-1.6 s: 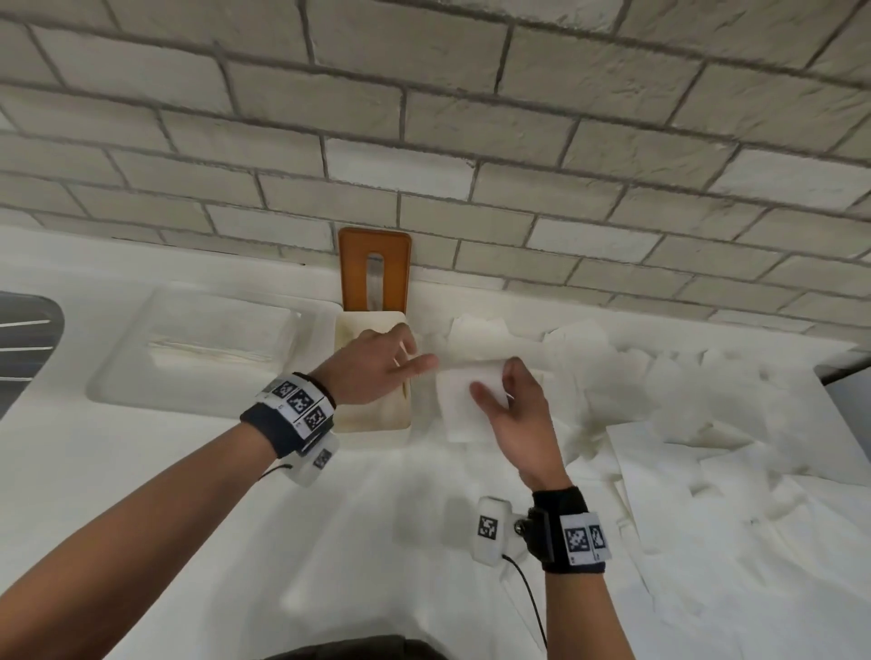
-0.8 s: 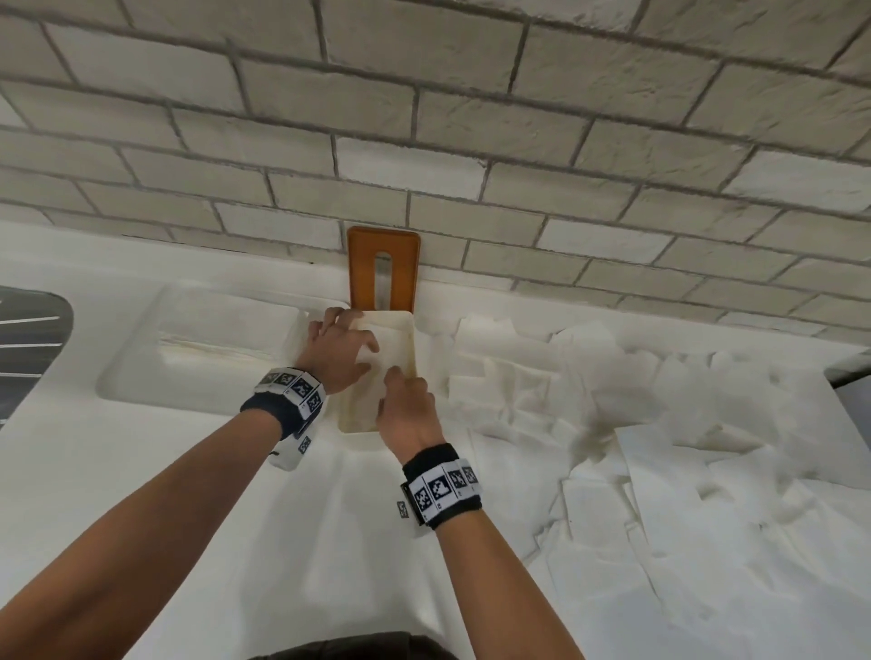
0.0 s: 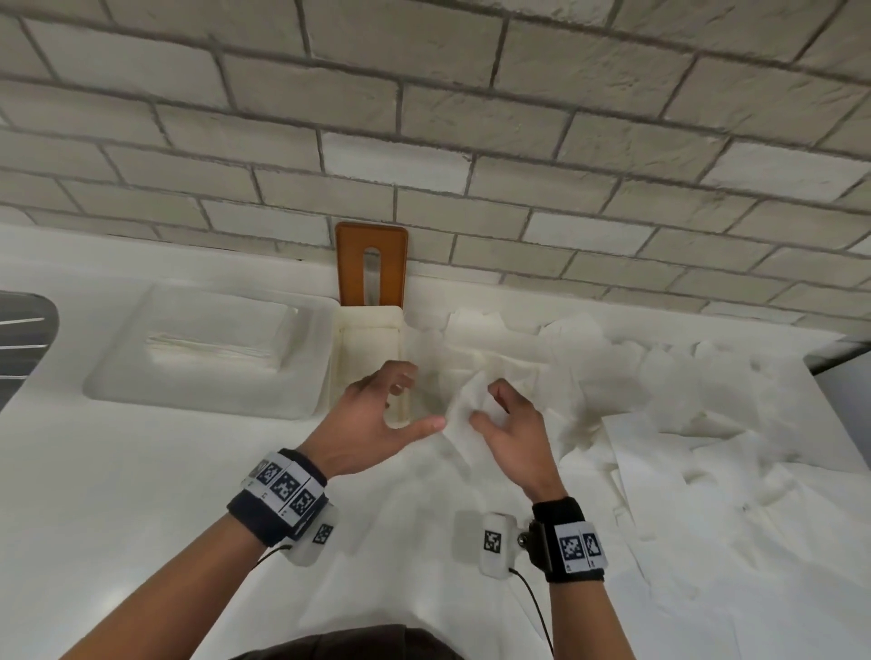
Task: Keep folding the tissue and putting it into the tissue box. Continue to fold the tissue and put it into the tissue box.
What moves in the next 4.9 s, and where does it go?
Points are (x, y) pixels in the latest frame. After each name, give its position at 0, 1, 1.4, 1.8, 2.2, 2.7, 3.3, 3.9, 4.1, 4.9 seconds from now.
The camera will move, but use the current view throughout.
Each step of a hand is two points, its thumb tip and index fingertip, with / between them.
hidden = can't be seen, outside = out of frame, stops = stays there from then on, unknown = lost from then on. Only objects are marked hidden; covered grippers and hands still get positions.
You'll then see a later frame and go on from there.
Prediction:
white tissue: (472, 412) (364, 362) (368, 355) (374, 360) (374, 360) (374, 360) (374, 360) hidden hidden hidden
white tissue: hidden hidden hidden (498, 384) (455, 391) (526, 392) (477, 349) (333, 358) (279, 350) (339, 351)
white tissue: hidden hidden hidden hidden hidden hidden hidden (428, 358) (384, 297) hidden
left hand: (442, 422)/(420, 376) (361, 319)/(355, 302) (367, 400)/(372, 361) (365, 403)/(371, 361) (440, 413)/(439, 348) (523, 421)/(506, 348) (465, 326)/(476, 334) (312, 340)/(308, 339) (259, 337)/(252, 327) (336, 339)/(346, 325)
right hand: (474, 414)/(478, 406) (391, 383)/(381, 371) (396, 364)/(393, 351) (455, 401)/(452, 383) (493, 389)/(497, 393) (566, 353)/(562, 354) (481, 366)/(508, 356) (445, 336)/(426, 306) (399, 303)/(396, 275) (347, 339)/(349, 327)

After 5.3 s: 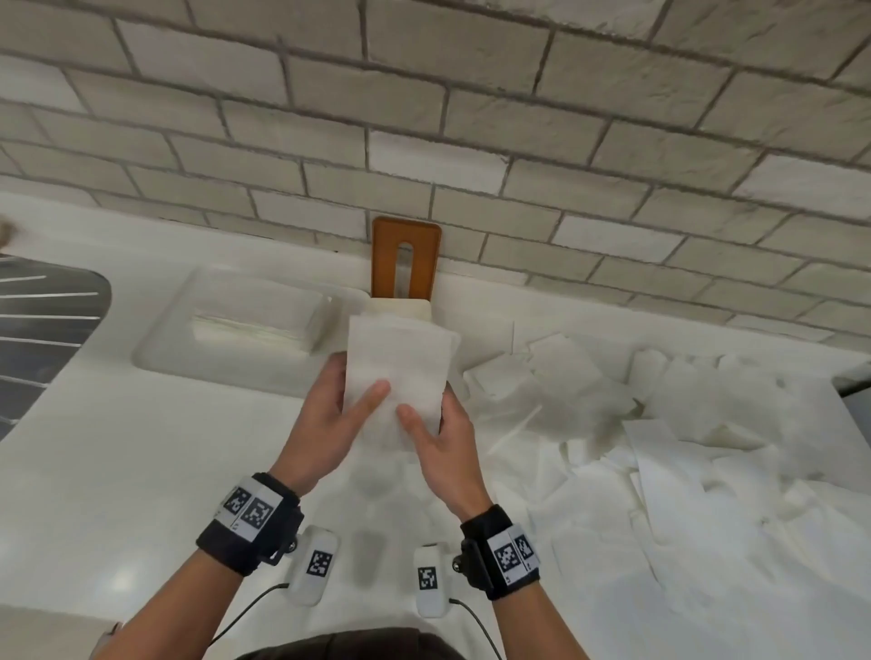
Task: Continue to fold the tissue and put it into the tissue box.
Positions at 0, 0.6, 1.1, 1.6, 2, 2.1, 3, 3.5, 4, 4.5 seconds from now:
white tissue: (397, 374) (362, 440) (360, 451) (363, 475) (349, 429) (349, 426) (395, 342) (404, 342) (408, 359) (403, 349)
left hand: (377, 379)/(369, 353) (353, 444)/(346, 422) (322, 421)/(335, 443) (327, 441)/(356, 441) (316, 401)/(340, 396) (327, 395)/(348, 395) (374, 368)/(362, 334) (377, 348)/(374, 342) (397, 354)/(400, 335) (450, 486)/(450, 419)
right hand: (406, 404)/(415, 374) (379, 449)/(379, 439) (392, 445)/(405, 446) (393, 451)/(396, 467) (387, 422)/(402, 442) (381, 421)/(396, 438) (396, 386)/(408, 361) (379, 398)/(389, 400) (452, 408)/(439, 385) (469, 443)/(457, 432)

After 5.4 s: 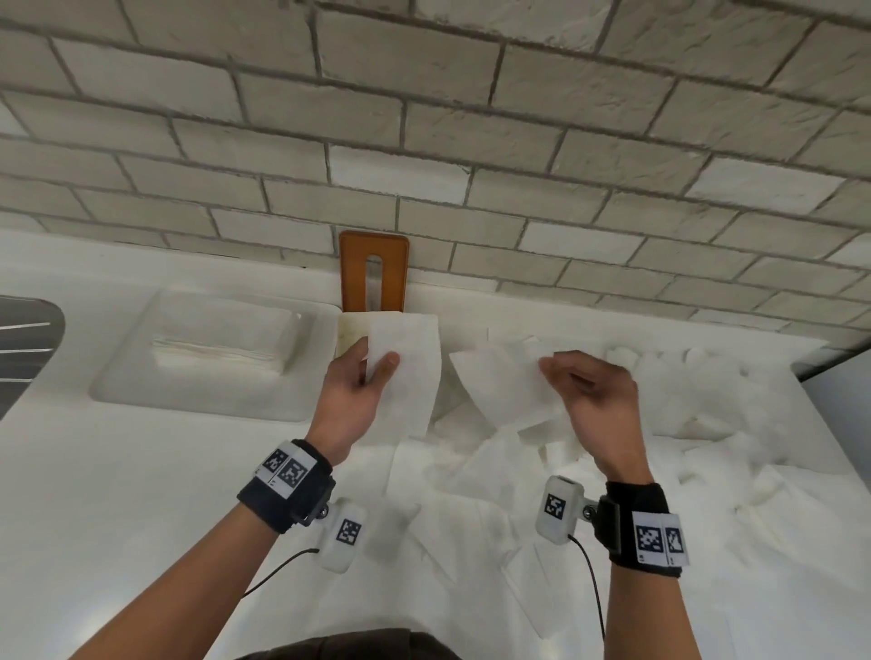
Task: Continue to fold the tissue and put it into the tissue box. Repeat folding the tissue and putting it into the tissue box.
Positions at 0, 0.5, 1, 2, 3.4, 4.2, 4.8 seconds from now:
white tissue: (404, 374) (420, 384) (430, 370) (374, 368) hidden hidden hidden
white tissue: (506, 384) (450, 373) (430, 370) (374, 368) stops
white tissue: hidden hidden hidden hidden hidden (509, 406) (475, 424)
left hand: (393, 350)/(400, 351) (423, 347)/(450, 344) (406, 339)/(423, 331) (343, 384)/(336, 359) (359, 366)/(352, 340) (439, 496)/(417, 490) (460, 384)/(455, 384)
right hand: (547, 365)/(544, 371) (488, 330)/(489, 327) (459, 332)/(478, 310) (466, 401)/(439, 377) (405, 382)/(408, 371) (556, 381)/(554, 383) (501, 389)/(495, 382)

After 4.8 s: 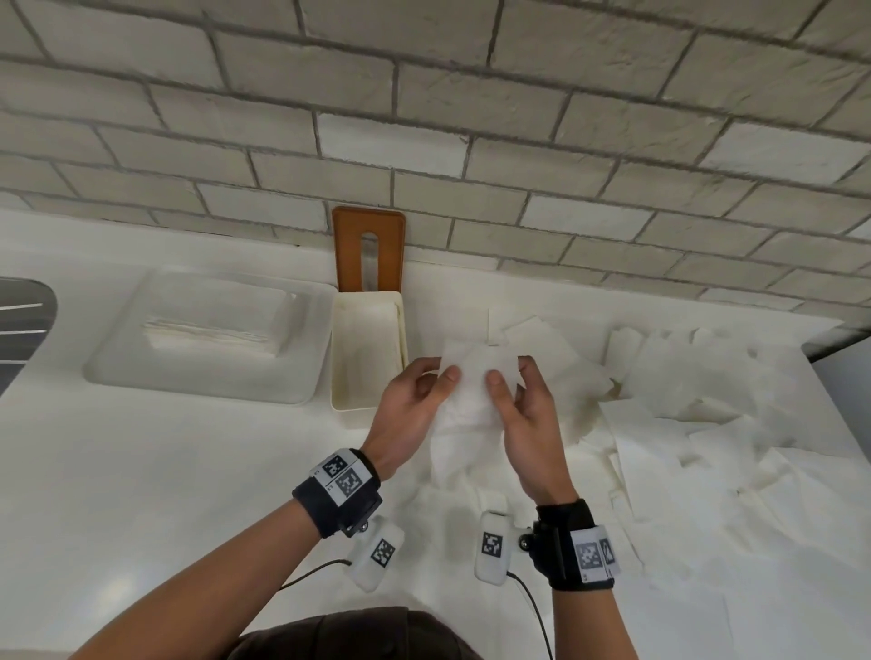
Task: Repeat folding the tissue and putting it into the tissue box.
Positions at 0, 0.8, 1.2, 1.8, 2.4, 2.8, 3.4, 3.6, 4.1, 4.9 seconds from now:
white tissue: (471, 408) (369, 336) (375, 349) (369, 354) (369, 354) hidden hidden hidden hidden hidden
white tissue: hidden (475, 406) (479, 402) (485, 396) (505, 408) (393, 281) (366, 336) (353, 328) hidden hidden
white tissue: hidden hidden hidden (439, 485) (448, 472) (369, 405) (297, 397) (303, 381) (326, 343) (341, 343)
left hand: (455, 367)/(451, 367) (348, 305)/(341, 275) (355, 381)/(360, 334) (413, 449)/(436, 430) (428, 448)/(427, 441) (366, 403)/(358, 374) (287, 348)/(296, 346) (302, 339)/(306, 332) (349, 324)/(342, 311) (362, 293)/(353, 289)
right hand: (498, 372)/(491, 364) (394, 368)/(389, 361) (421, 354)/(414, 347) (504, 385)/(522, 395) (516, 388)/(521, 385) (420, 273)/(416, 250) (371, 383)/(381, 367) (372, 343)/(367, 333) (343, 334)/(359, 315) (367, 333)/(389, 323)

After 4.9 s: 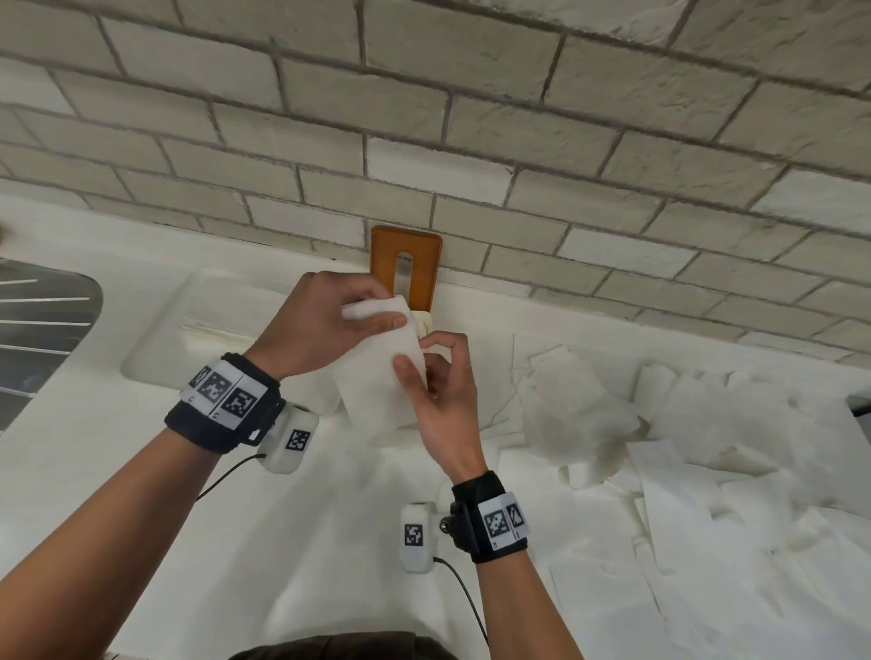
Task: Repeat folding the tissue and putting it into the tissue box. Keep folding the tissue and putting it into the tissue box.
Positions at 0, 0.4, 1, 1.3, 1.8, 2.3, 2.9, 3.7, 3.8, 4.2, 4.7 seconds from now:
white tissue: (377, 367) (394, 350) (405, 365) (398, 368) (398, 368) hidden hidden hidden hidden hidden hidden
white tissue: hidden hidden hidden (462, 530) (484, 453) (501, 433) (435, 375) (386, 326) (391, 347) (395, 358) hidden
white tissue: hidden hidden hidden hidden (449, 427) (432, 376) (380, 387) (290, 258) (288, 259) (328, 309) (369, 327)
left hand: (401, 319)/(392, 313) (397, 281)/(409, 262) (402, 406)/(411, 370) (439, 433)/(443, 424) (464, 449)/(458, 414) (424, 357)/(430, 355) (375, 354)/(407, 363) (260, 233)/(267, 268) (272, 241)/(271, 272) (327, 288)/(318, 301) (328, 299)/(316, 290)
right hand: (402, 358)/(424, 349) (415, 386)/(404, 375) (490, 419)/(478, 414) (462, 555)/(448, 491) (489, 435)/(487, 420) (524, 421)/(527, 433) (468, 359)/(463, 359) (408, 365)/(401, 357) (400, 378)/(399, 369) (397, 404)/(401, 386) (419, 334)/(424, 330)

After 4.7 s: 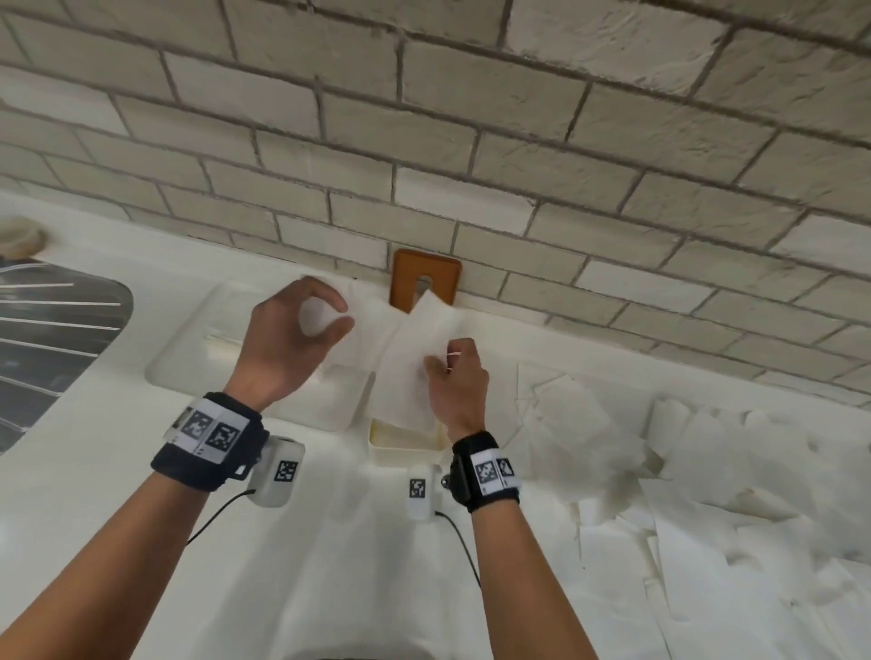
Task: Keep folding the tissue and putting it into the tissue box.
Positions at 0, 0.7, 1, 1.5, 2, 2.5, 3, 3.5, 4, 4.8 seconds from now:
white tissue: (388, 347) (398, 369) (408, 380) (414, 383) (412, 396) (412, 396) (412, 396) hidden hidden hidden
white tissue: hidden hidden hidden hidden (458, 552) (484, 510) (470, 426) (463, 417) (424, 359) (411, 398)
white tissue: hidden hidden hidden hidden hidden (544, 493) (502, 450) (469, 417) (424, 359) (411, 398)
left hand: (352, 318)/(341, 310) (404, 320)/(413, 300) (407, 337)/(419, 310) (403, 428)/(414, 392) (462, 547)/(460, 506) (461, 497)/(455, 494) (466, 381)/(496, 384) (465, 354)/(476, 356) (421, 304)/(416, 283) (376, 478)/(380, 474)
right hand: (436, 356)/(441, 352) (416, 375)/(421, 359) (425, 401)/(424, 389) (476, 408)/(464, 396) (500, 544)/(480, 515) (552, 465)/(555, 464) (539, 392)/(544, 394) (506, 371)/(507, 373) (449, 399)/(461, 385) (444, 522)/(458, 491)

